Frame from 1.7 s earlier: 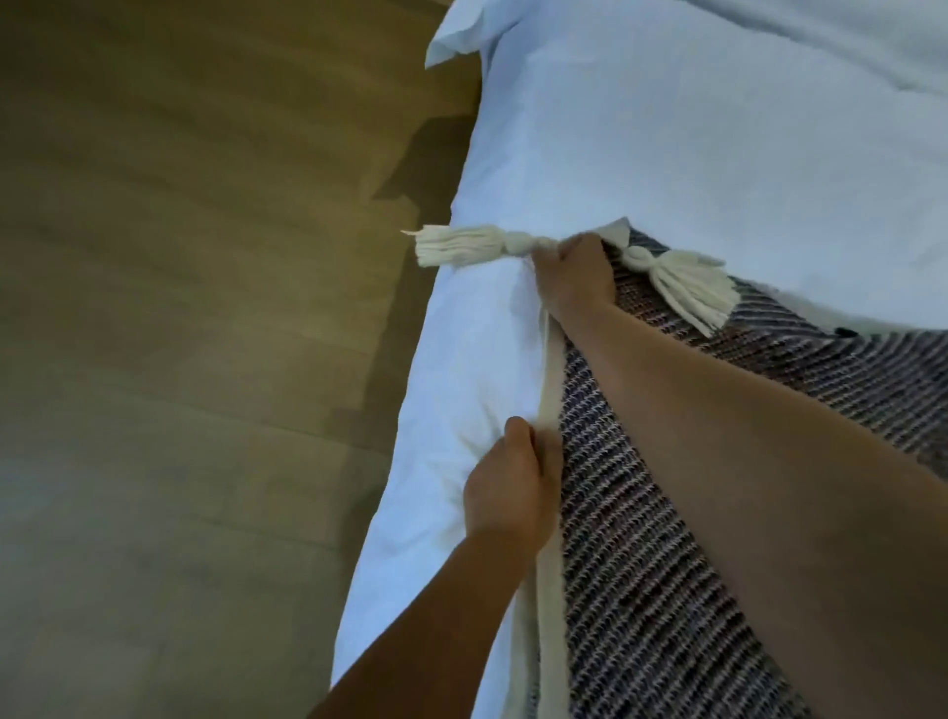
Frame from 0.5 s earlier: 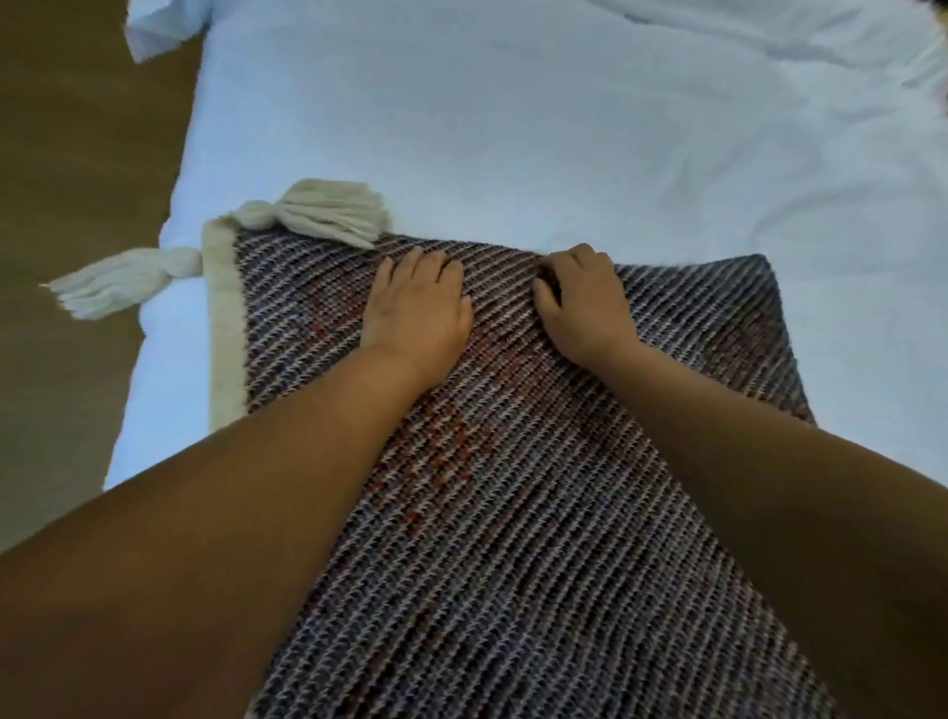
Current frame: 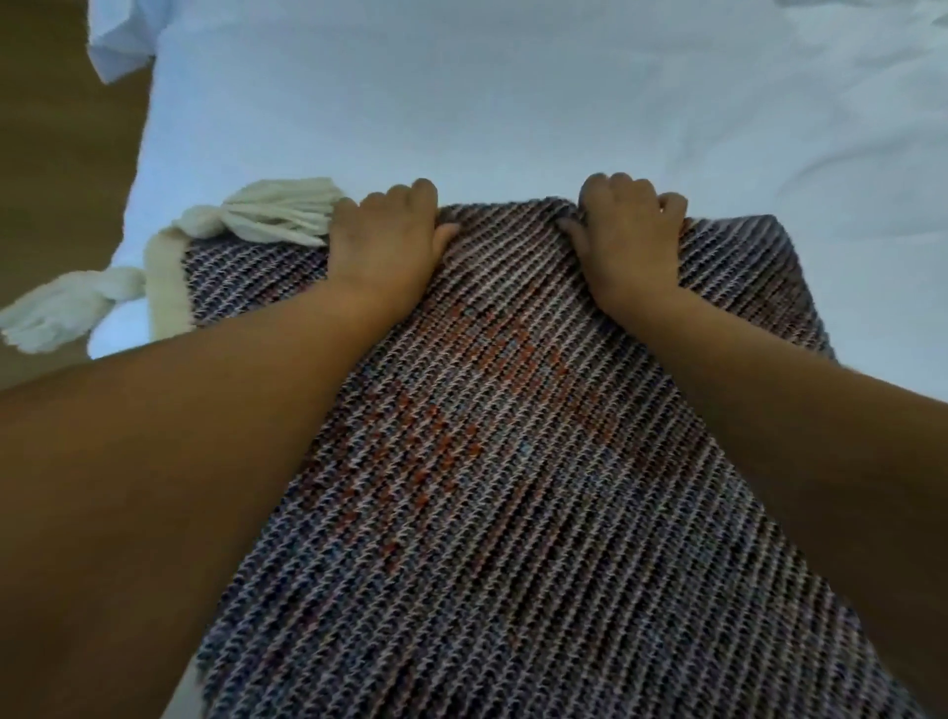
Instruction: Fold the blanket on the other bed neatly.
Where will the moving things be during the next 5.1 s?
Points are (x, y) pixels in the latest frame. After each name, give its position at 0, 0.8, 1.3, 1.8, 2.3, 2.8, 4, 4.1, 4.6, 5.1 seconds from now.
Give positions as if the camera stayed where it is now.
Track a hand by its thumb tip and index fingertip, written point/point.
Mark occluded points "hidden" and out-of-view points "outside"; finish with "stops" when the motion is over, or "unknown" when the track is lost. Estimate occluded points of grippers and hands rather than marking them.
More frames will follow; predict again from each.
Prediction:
dark woven blanket with cream tassels: (533, 534) outside outside outside outside outside outside outside outside (571, 505)
left hand: (450, 218)/(412, 206) (168, 430)/(140, 405) outside outside outside outside outside outside outside (741, 246)/(712, 266)
right hand: (567, 217)/(593, 201) (44, 710)/(184, 543) outside outside outside outside outside outside outside (374, 252)/(403, 309)

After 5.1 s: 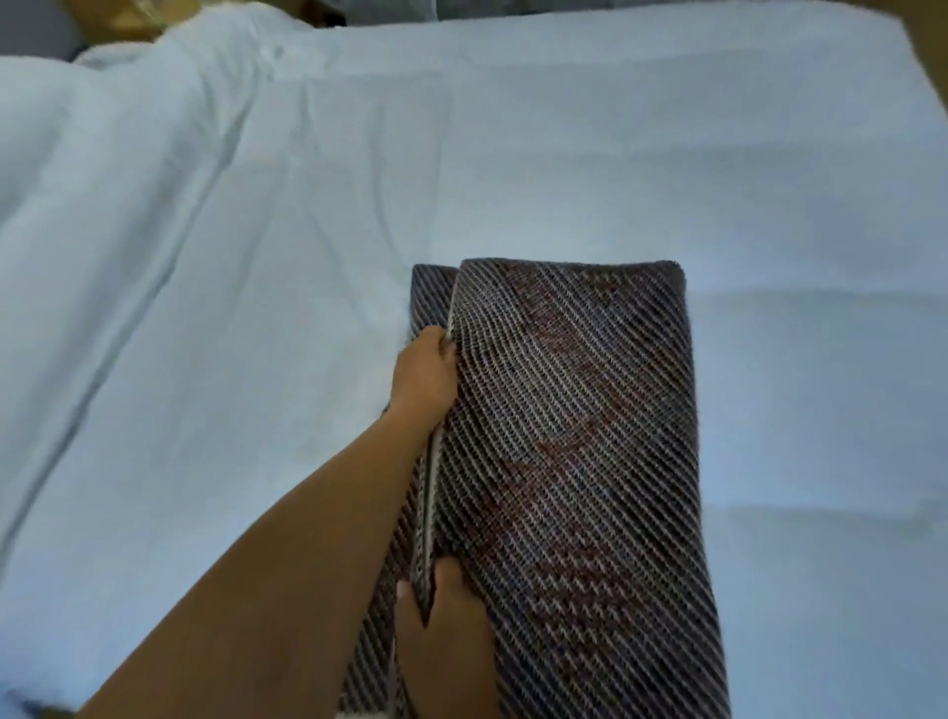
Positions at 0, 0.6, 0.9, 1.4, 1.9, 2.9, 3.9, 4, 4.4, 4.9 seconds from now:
dark woven blanket with cream tassels: (563, 482) (493, 459) (487, 448) (492, 451) (510, 451) (511, 427) (481, 609) (490, 599) (484, 605) (498, 573)
left hand: (445, 337)/(450, 351) (401, 393)/(392, 409) (398, 466)/(397, 471) (394, 457)/(387, 454) (438, 273)/(437, 292) (460, 290)/(451, 280) (327, 690)/(345, 632) (362, 708)/(350, 651) (478, 496)/(468, 438) (429, 497)/(388, 459)
right hand: (401, 564)/(429, 548) (329, 547)/(368, 531) (330, 607)/(366, 588) (282, 648)/(345, 621) (429, 352)/(443, 351) (565, 300)/(614, 289) outside outside (462, 516)/(480, 457) (555, 513)/(592, 465)

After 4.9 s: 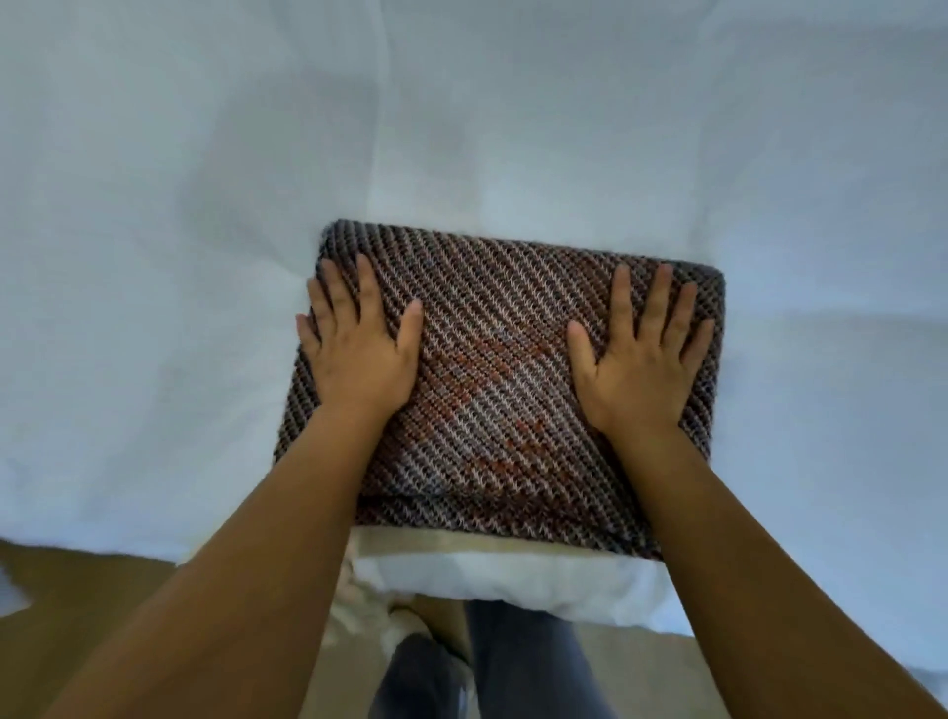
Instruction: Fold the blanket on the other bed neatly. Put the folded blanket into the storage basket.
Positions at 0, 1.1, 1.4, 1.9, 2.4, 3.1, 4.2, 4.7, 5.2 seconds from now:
dark woven blanket with cream tassels: (501, 388) (516, 451) outside hidden hidden hidden outside outside outside
left hand: (414, 302)/(355, 255) (387, 430)/(378, 402) outside/(623, 713) unknown
right hand: (574, 320)/(624, 263) (672, 455)/(731, 453) outside unknown

